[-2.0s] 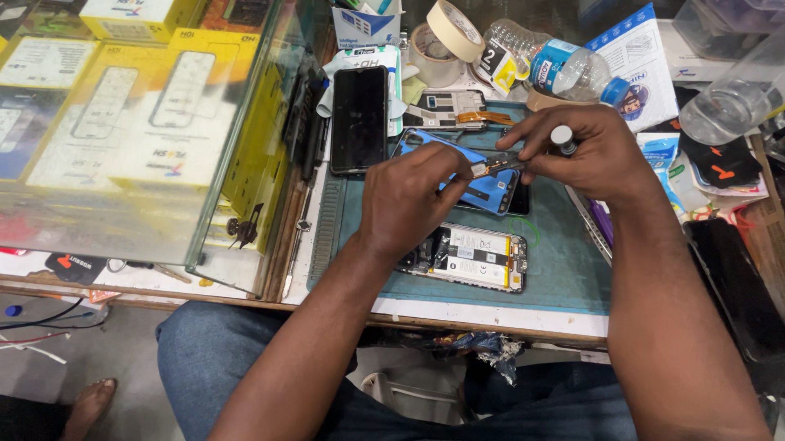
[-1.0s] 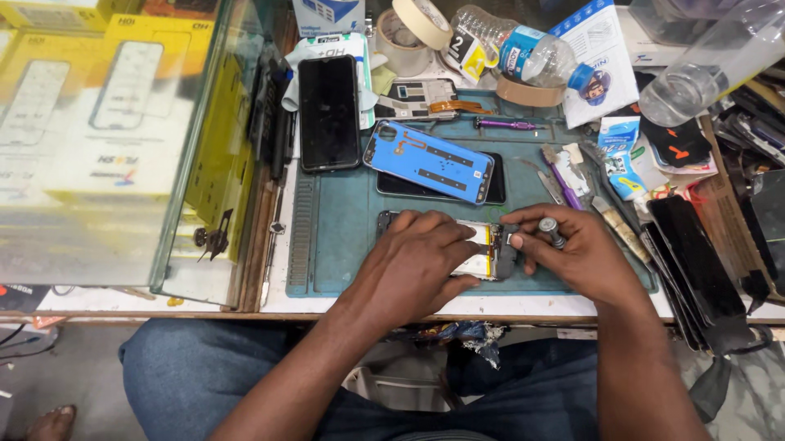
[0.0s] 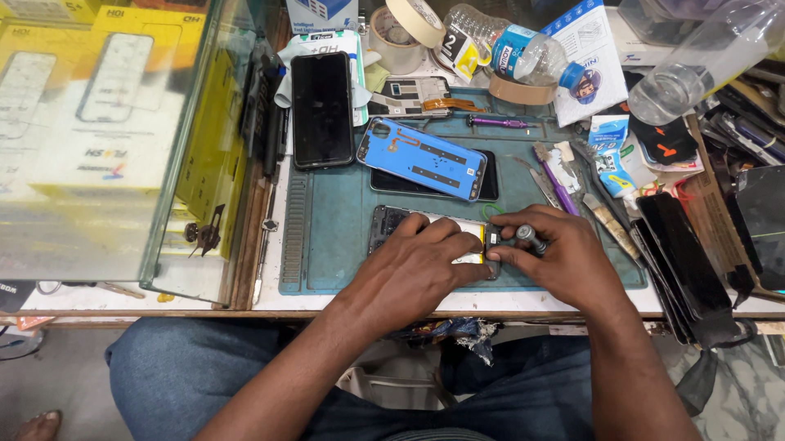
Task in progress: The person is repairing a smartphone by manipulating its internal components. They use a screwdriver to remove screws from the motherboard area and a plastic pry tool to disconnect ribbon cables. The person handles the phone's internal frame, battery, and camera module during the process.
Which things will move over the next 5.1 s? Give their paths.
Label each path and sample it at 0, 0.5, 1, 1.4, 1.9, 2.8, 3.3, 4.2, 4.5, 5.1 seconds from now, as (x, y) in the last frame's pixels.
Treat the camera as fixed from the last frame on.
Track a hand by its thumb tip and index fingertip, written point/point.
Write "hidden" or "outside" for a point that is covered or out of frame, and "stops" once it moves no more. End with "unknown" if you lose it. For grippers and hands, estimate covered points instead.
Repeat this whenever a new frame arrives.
grey precision screwdriver: (530, 239) (533, 241) (530, 248) (540, 280) (548, 271) (534, 271) (528, 278) (520, 299) (537, 265) (539, 122)
small black phone speaker module: (493, 247) (489, 251) (492, 255) (499, 257) (496, 262) (495, 261) (493, 261) (492, 265) (477, 261) (470, 246)
opened smartphone with exposed white battery: (435, 243) (432, 241) (433, 245) (436, 251) (436, 255) (434, 252) (432, 251) (431, 252) (416, 249) (414, 242)
left hand: (457, 279)/(487, 271) (467, 283)/(481, 270) (482, 292)/(476, 221) (492, 289)/(492, 235) (497, 267)/(491, 246) (492, 266)/(489, 238) (495, 258)/(491, 230) (499, 252)/(493, 242) (480, 239)/(471, 224) (475, 240)/(463, 231)
right hand: (495, 258)/(495, 221) (492, 271)/(492, 225) (492, 279)/(497, 232) (495, 283)/(520, 231) (509, 276)/(506, 260) (490, 282)/(499, 277) (487, 282)/(492, 273) (489, 293)/(496, 287) (506, 273)/(513, 252) (547, 109)/(526, 119)

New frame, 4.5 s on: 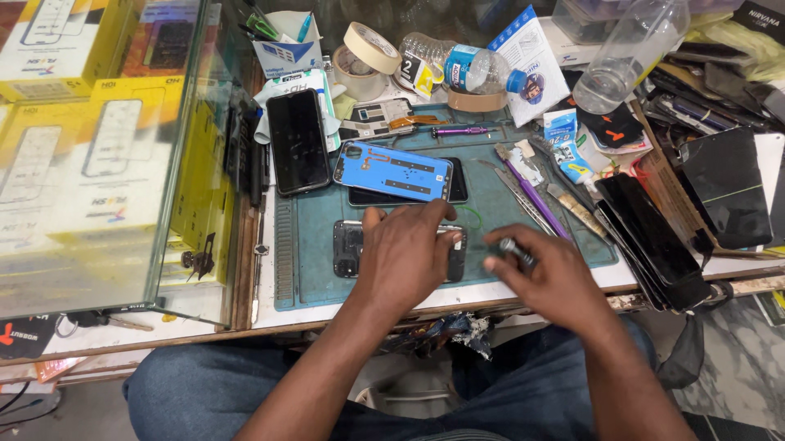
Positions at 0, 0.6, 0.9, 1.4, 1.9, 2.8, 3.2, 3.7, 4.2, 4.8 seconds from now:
grey precision screwdriver: (515, 252) (491, 123) (462, 78) (445, 116) (443, 120) (419, 156) (417, 156) (419, 161) (491, 178) (483, 195)
small black phone speaker module: (456, 255) (446, 239) stops
left hand: (455, 235)/(446, 222) (453, 237)/(442, 230) (466, 271)/(457, 232) (464, 272)/(454, 232) (461, 276)/(452, 233) (403, 217)/(399, 211) (399, 215)/(399, 214) (394, 212)/(395, 210) (444, 257)/(432, 216) (444, 259)/(431, 224)
right hand: (487, 264)/(493, 244) (495, 110)/(481, 122) (448, 87)/(451, 70) (433, 136)/(436, 81) (433, 136)/(436, 79) (412, 164)/(405, 107) (410, 171)/(402, 112) (416, 184)/(409, 119) (476, 192)/(494, 133) (469, 212)/(480, 156)

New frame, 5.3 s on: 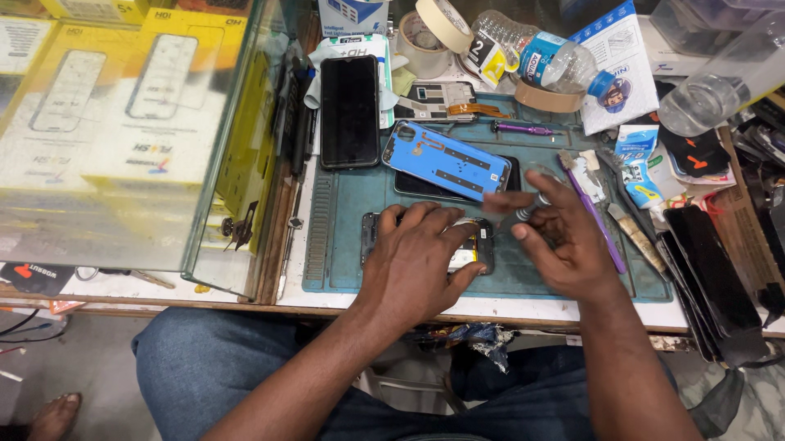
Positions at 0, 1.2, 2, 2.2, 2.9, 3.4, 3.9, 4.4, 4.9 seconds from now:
grey precision screwdriver: (527, 212) (523, 212) (525, 212) (551, 203) (536, 111) (505, 135) (517, 132) (500, 143) (503, 142)
left hand: (481, 270)/(470, 229) (482, 271)/(473, 228) (480, 270)/(473, 222) (470, 261)/(460, 179) (470, 214)/(462, 182) (452, 207)/(443, 172) (450, 198)/(447, 167) (451, 192)/(451, 178) (453, 193)/(450, 183)
right hand: (515, 230)/(528, 173) (502, 226)/(522, 178) (503, 225)/(532, 177) (521, 207)/(564, 168) (515, 124)/(552, 58) (488, 148)/(514, 98) (500, 136)/(537, 94) (491, 147)/(519, 104) (493, 145)/(523, 102)

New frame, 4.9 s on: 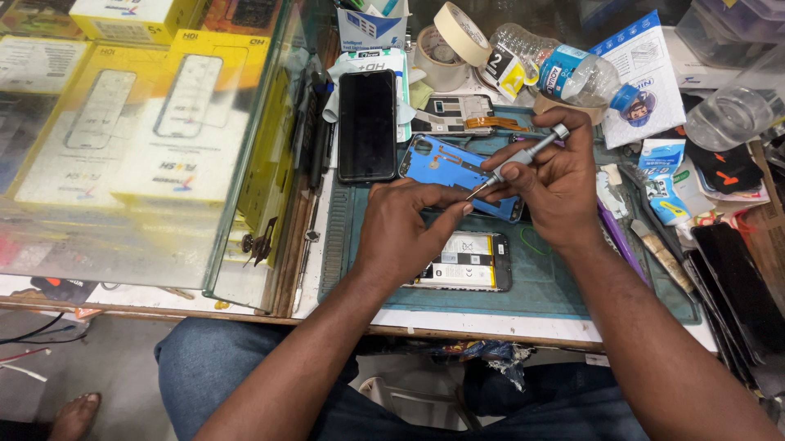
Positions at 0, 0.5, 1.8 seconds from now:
right hand: (508, 164)/(539, 120) (508, 167)/(539, 126) (496, 184)/(527, 133)

